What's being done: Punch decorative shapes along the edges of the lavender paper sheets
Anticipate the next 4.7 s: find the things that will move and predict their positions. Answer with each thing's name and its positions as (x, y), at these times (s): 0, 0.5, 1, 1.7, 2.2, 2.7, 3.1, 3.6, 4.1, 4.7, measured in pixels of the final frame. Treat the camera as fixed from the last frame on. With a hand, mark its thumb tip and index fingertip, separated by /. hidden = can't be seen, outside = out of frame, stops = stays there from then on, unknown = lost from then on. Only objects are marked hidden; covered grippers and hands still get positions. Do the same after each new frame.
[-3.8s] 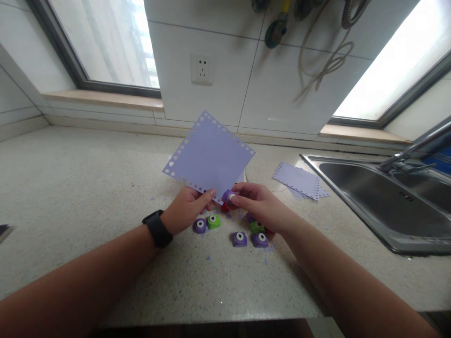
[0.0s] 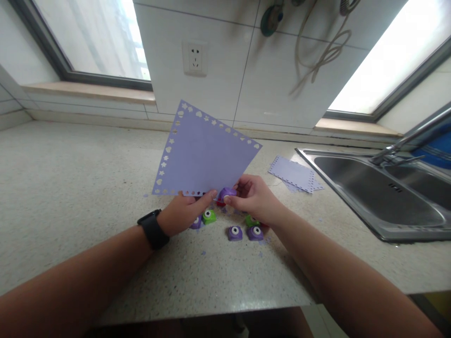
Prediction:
lavender paper sheet with punched edges: (202, 156) (183, 172) (181, 187) (198, 156) (194, 155) (203, 151) stops
purple craft punch: (227, 195) (233, 205) (235, 195) (236, 185) (235, 198) (239, 204) stops
green craft punch: (209, 216) (209, 216) (209, 216) (209, 216) (209, 216) (209, 216) (209, 216) (218, 209) (246, 168) (253, 161)
left hand: (217, 193)/(209, 212) (222, 203)/(222, 197) (214, 194)/(211, 209) (210, 183)/(207, 204) (209, 178)/(208, 197) (207, 177)/(205, 190) (200, 170)/(199, 179) (199, 171)/(199, 179) (200, 171)/(196, 182) (203, 169)/(198, 191)
right hand: (222, 199)/(229, 194) (225, 216)/(235, 205) (226, 216)/(237, 201) (234, 185)/(233, 182) (234, 197)/(234, 195) (229, 202)/(228, 202) (209, 219)/(208, 207) (219, 216)/(217, 209) (249, 163)/(246, 167) (260, 162)/(259, 159)

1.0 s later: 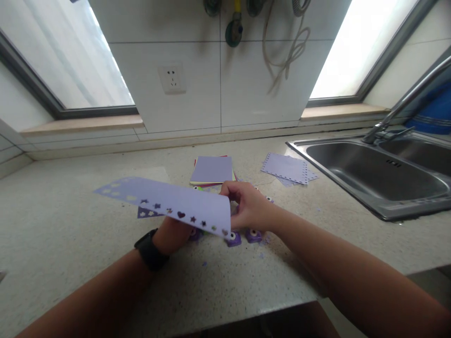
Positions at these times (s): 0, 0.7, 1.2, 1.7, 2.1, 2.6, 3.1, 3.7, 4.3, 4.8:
lavender paper sheet with punched edges: (173, 203) (186, 169) (181, 169) (190, 164) (193, 162) (192, 164) (191, 164) (189, 162) (180, 161) (173, 162)
purple craft punch: (225, 201) (227, 190) (228, 203) (232, 208) stops
green craft punch: (206, 226) (206, 226) (206, 226) (206, 226) (206, 226) (212, 217) (233, 173) (237, 165) (239, 168) (232, 179)
left hand: (206, 203)/(205, 219) (201, 194)/(202, 214) (199, 189)/(201, 207) (197, 188)/(198, 200) (189, 183)/(192, 191) (188, 183)/(191, 190) (190, 183)/(188, 194) (191, 182)/(190, 203) (188, 181)/(188, 200) (187, 181)/(186, 202)
right hand: (217, 223)/(226, 207) (224, 191)/(224, 188) (227, 203)/(227, 201) (221, 209)/(221, 209) (204, 229)/(203, 217) (213, 224)/(210, 218) (232, 168)/(232, 172) (241, 166)/(242, 163) (238, 180)/(243, 169) (230, 190)/(236, 174)

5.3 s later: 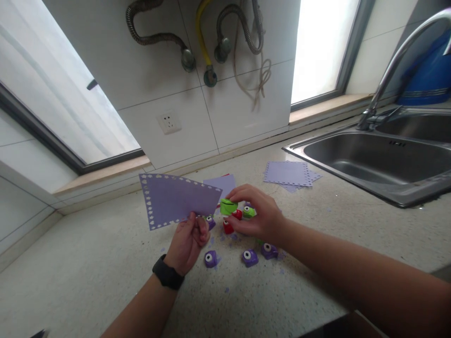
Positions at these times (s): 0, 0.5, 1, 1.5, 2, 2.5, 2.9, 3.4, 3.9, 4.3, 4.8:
lavender paper sheet with punched edges: (178, 200) (179, 200) (178, 200) (179, 200) (192, 193) (197, 198) (196, 199) (197, 205) (189, 205) stops
green craft punch: (228, 207) (227, 208) (227, 207) (227, 207) (224, 205) (223, 208) (221, 214) (221, 214) stops
left hand: (195, 211)/(201, 232) (195, 211)/(201, 232) (195, 211)/(201, 233) (196, 211)/(202, 233) (202, 213)/(198, 239) (212, 218)/(212, 237) (212, 216)/(213, 233) (218, 226)/(222, 232) (215, 222)/(220, 238) stops
right hand: (228, 219)/(230, 204) (226, 221)/(229, 204) (225, 222)/(231, 205) (225, 222)/(229, 204) (223, 215)/(226, 203) (222, 208)/(225, 205) (219, 213)/(223, 212) (221, 214)/(223, 213) (221, 215)/(221, 212) stops

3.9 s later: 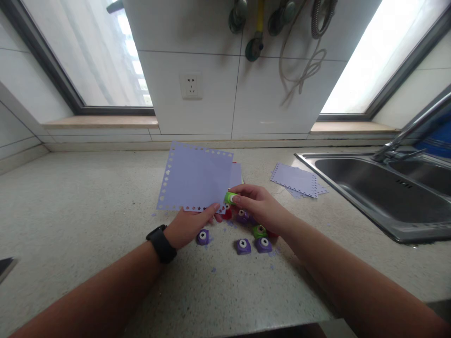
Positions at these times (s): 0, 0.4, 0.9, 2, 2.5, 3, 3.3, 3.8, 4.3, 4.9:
left hand: (220, 203)/(220, 220) (218, 204)/(219, 221) (221, 206)/(220, 222) (221, 207)/(220, 225) (220, 207)/(218, 226) stops
right hand: (231, 198)/(228, 195) (230, 198)/(228, 195) (229, 200)/(228, 198) (228, 208)/(228, 208) (229, 204)/(227, 207) (230, 202)/(227, 201) (231, 202)/(228, 201) (229, 203)/(228, 204) (228, 204)/(230, 210) (228, 207)/(230, 208)

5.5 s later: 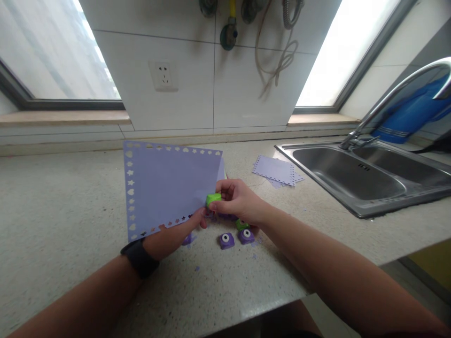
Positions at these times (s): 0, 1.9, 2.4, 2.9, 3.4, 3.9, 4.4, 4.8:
lavender paper sheet with punched edges: (171, 186) hidden hidden (161, 207) (181, 170) stops
green craft punch: (214, 200) (223, 214) (223, 210) (229, 189) (224, 188) (221, 194) (220, 196) (218, 199)
right hand: (207, 209)/(214, 203) (218, 220)/(224, 217) (220, 219)/(220, 211) (223, 199)/(227, 186) (220, 192)/(221, 191) (215, 200)/(219, 197) (218, 201)/(215, 194) (219, 198)/(213, 195)

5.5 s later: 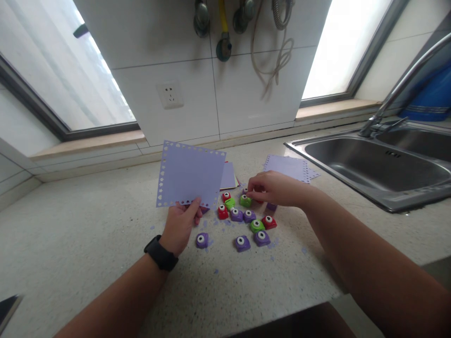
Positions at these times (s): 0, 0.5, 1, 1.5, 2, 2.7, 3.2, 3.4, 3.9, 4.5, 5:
lavender paper sheet with punched edges: (191, 175) (190, 175) (187, 175) (179, 174) (172, 174) (170, 174) (170, 174) (170, 174) (171, 174) (178, 175) (184, 174)
purple craft punch: (204, 208) (204, 208) (204, 208) (204, 208) (204, 208) (204, 208) (206, 208) (211, 210) (222, 203) (223, 202) (228, 186)
left hand: (201, 198)/(200, 216) (201, 199)/(201, 215) (199, 197)/(198, 211) (196, 194)/(192, 203) (189, 192)/(186, 199) (188, 191)/(184, 198) (188, 192)/(185, 198) (189, 192)/(185, 198) (189, 192)/(185, 198) (194, 193)/(195, 203) (199, 196)/(199, 211)
right hand: (248, 195)/(253, 199) (253, 191)/(249, 192) (239, 207)/(226, 203) (233, 211)/(233, 199) (229, 198)/(229, 197) (222, 225)/(210, 207) (211, 231)/(203, 212) (214, 215)/(204, 211) (222, 195)/(217, 198) (224, 204)/(220, 201) (226, 189)/(229, 183)

